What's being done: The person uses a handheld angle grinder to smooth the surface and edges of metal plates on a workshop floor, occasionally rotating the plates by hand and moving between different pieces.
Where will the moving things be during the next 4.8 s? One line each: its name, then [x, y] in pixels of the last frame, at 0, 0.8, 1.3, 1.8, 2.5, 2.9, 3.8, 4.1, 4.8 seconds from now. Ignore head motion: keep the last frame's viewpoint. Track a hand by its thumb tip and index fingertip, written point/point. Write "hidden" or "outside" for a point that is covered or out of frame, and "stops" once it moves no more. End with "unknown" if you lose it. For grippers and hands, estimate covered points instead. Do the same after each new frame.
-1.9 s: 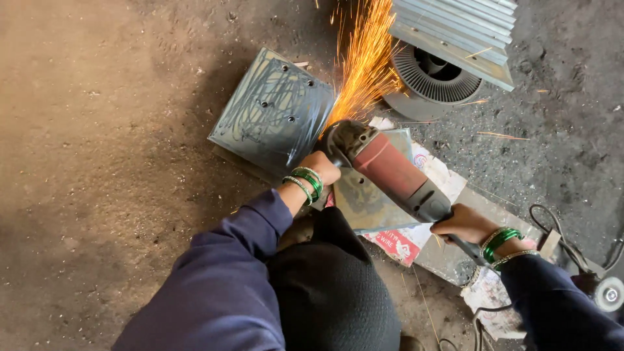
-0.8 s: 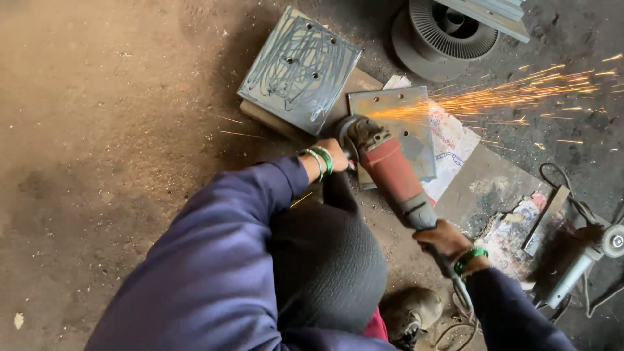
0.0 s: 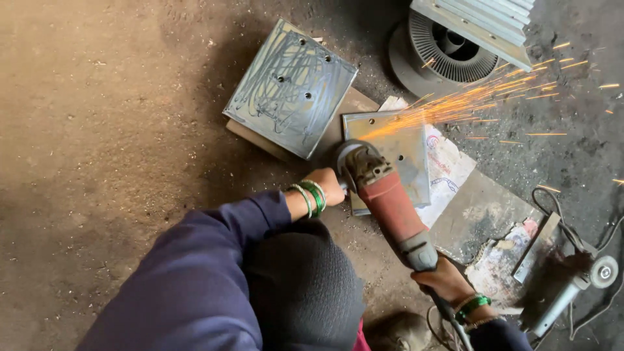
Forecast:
red angle grinder: [389, 205] [390, 177] [386, 169] [387, 181] [380, 265] [369, 218] [366, 225] [373, 267] [376, 277]
left hand: [341, 190]/[331, 185] [340, 173]/[332, 168] [337, 164]/[329, 160] [337, 174]/[330, 170] [336, 235]/[333, 221] [326, 190]/[322, 184] [321, 200]/[318, 194] [329, 232]/[328, 225] [332, 233]/[328, 229]
right hand: [413, 273]/[420, 275] [419, 251]/[424, 253] [417, 239]/[420, 239] [416, 252]/[421, 254] [384, 344]/[388, 342] [368, 283]/[373, 286] [368, 298]/[374, 302] [370, 344]/[376, 343] outside/[381, 348]

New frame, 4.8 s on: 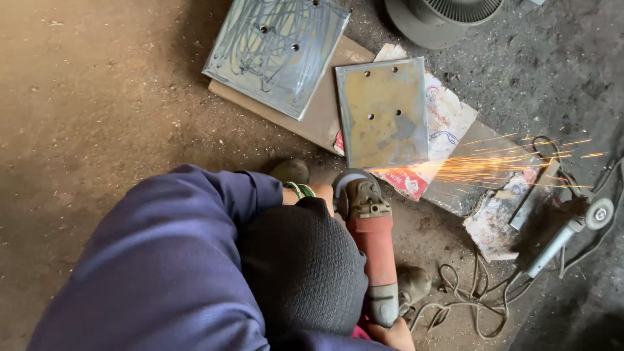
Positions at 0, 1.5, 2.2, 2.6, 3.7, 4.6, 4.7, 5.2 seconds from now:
red angle grinder: [373, 246] [360, 243] [367, 259] [384, 178] [392, 196] [411, 192] [406, 196] [412, 205]
left hand: [328, 203]/[324, 198] [317, 215]/[312, 200] [321, 217]/[318, 206] [339, 150]/[335, 144] [341, 164]/[335, 166] [372, 157]/[363, 159] [370, 158]/[360, 159] [371, 160]/[363, 164]
right hand: [370, 320]/[376, 312] [357, 320]/[365, 318] [362, 341]/[371, 338] [375, 258]/[377, 264] [380, 272]/[383, 274] [391, 271]/[393, 272] [391, 272]/[392, 274] [392, 278]/[395, 277]

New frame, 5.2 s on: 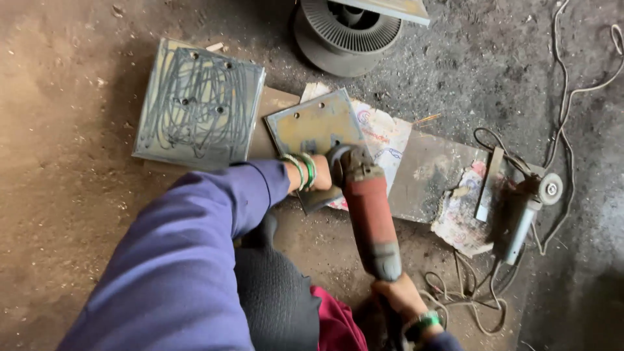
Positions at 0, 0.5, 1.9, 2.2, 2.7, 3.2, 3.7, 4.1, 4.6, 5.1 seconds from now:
red angle grinder: [370, 210] [366, 206] [345, 217] [348, 225] [367, 204] [361, 175] [368, 163] [354, 164] [362, 158] [363, 158]
left hand: [319, 180]/[313, 186] [314, 181]/[310, 188] [291, 198]/[288, 203] [295, 200]/[292, 206] [315, 181]/[312, 186] [308, 155]/[305, 160] [311, 143]/[310, 149] [301, 151]/[299, 156] [306, 147]/[304, 151] [312, 143]/[310, 148]
right hand: [374, 283]/[378, 281] [371, 284]/[374, 286] [364, 293]/[369, 292] [368, 299]/[371, 296] [378, 283]/[381, 283] [371, 245]/[374, 249] [381, 233]/[384, 233] [377, 234]/[380, 233] [381, 228]/[385, 227] [383, 231]/[387, 230]

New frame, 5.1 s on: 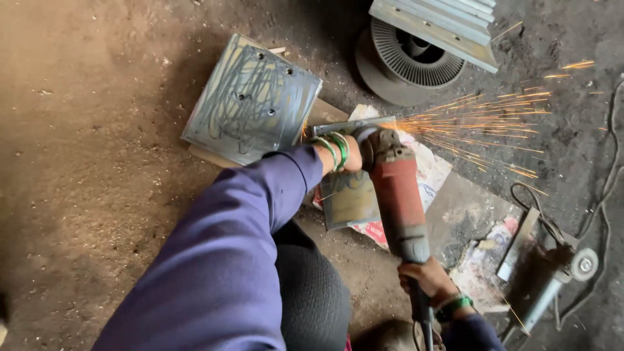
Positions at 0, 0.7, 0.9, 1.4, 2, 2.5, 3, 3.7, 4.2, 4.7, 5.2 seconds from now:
red angle grinder: [397, 192] [386, 194] [370, 192] [376, 192] [367, 202] [358, 195] [357, 189] [365, 206] [397, 219] [387, 256] [351, 268]
left hand: [349, 166]/[345, 169] [333, 171]/[330, 174] [314, 173]/[312, 176] [322, 169]/[319, 172] [312, 177]/[310, 179] [305, 175]/[303, 176] [313, 175]/[309, 175] [310, 177]/[304, 175] [343, 200]/[340, 200] [341, 225]/[334, 228] [302, 231]/[297, 227]
right hand: [401, 270]/[405, 270] [392, 271]/[397, 269] [382, 267]/[385, 267] [385, 271]/[390, 273] [374, 274]/[379, 275] [369, 273]/[373, 274] [360, 266]/[365, 269] [391, 281]/[400, 283] [402, 291]/[415, 290] [350, 262]/[359, 257] unknown

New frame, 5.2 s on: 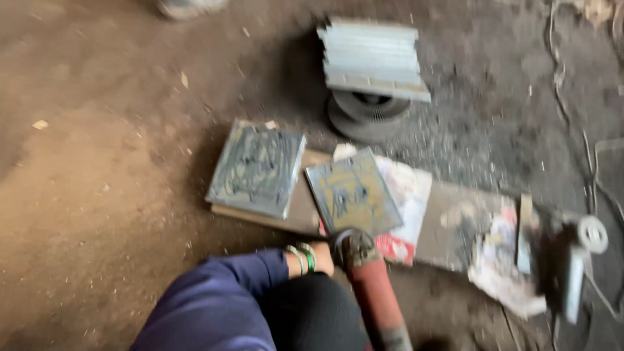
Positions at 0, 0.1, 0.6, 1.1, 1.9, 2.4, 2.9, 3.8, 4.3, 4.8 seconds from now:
red angle grinder: [374, 292] [378, 287] [361, 315] [360, 304] [404, 303] [397, 282] [392, 242] [408, 280] [364, 258] [347, 245]
left hand: [324, 269]/[319, 269] [328, 262]/[322, 261] [320, 279]/[316, 278] [318, 275]/[314, 274] [356, 259]/[349, 263] [353, 246]/[346, 250] [349, 223]/[343, 225] [363, 245]/[357, 248] [323, 237]/[318, 238] [315, 237]/[308, 238]

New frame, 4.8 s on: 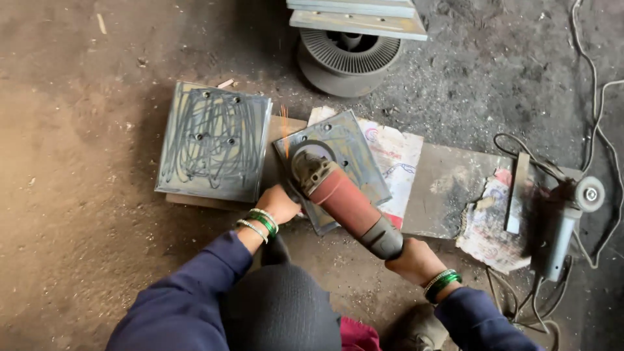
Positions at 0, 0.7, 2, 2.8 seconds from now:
red angle grinder: [345, 201] [396, 251] [413, 247] [400, 249]
left hand: [307, 196]/[301, 194] [343, 228]/[341, 223] [371, 232]/[365, 219] [341, 234]/[336, 232]
right hand: [394, 261]/[402, 253] [421, 328]/[431, 327] [446, 325]/[459, 323] [426, 319]/[441, 315]

